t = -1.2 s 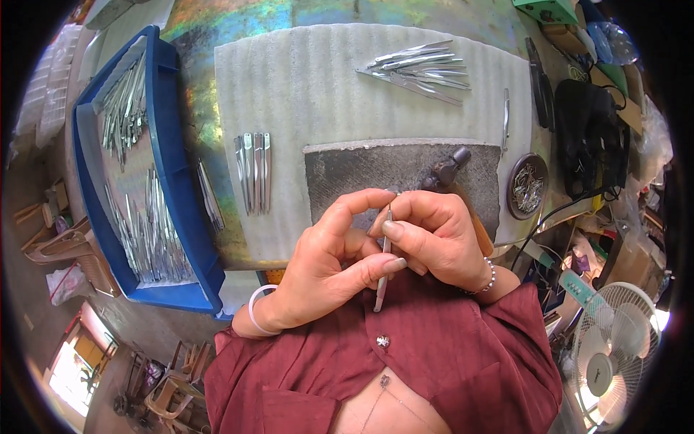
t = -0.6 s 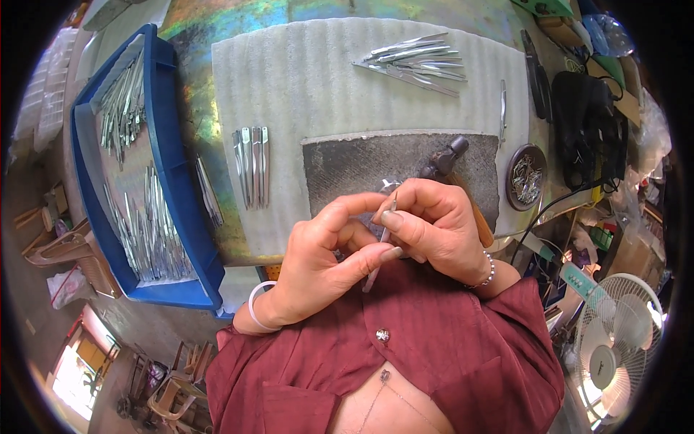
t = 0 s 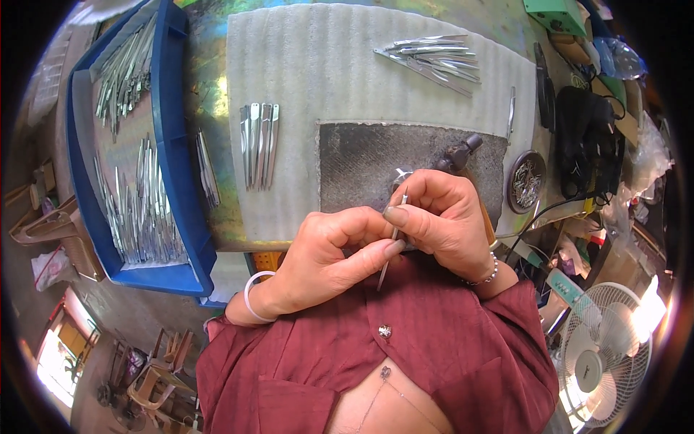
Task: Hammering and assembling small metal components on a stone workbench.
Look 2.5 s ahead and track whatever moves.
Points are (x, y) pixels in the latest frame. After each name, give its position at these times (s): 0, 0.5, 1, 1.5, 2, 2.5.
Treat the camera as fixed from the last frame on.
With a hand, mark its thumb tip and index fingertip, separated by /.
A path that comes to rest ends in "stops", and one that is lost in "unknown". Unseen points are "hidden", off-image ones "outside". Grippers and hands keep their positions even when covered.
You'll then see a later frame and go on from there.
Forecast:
slim metal tweezers: (393, 241) (380, 236) (372, 236) (380, 234) (381, 245) (379, 252)
left hand: (391, 246)/(389, 242) (379, 243)/(383, 240) (367, 237)/(379, 228) (374, 235)/(384, 227) (379, 250)/(381, 244) (378, 257)/(378, 250)
right hand: (396, 211)/(398, 213) (380, 216)/(371, 209) (372, 210)/(350, 203) (380, 208)/(360, 201) (379, 225)/(361, 214) (375, 233)/(359, 221)

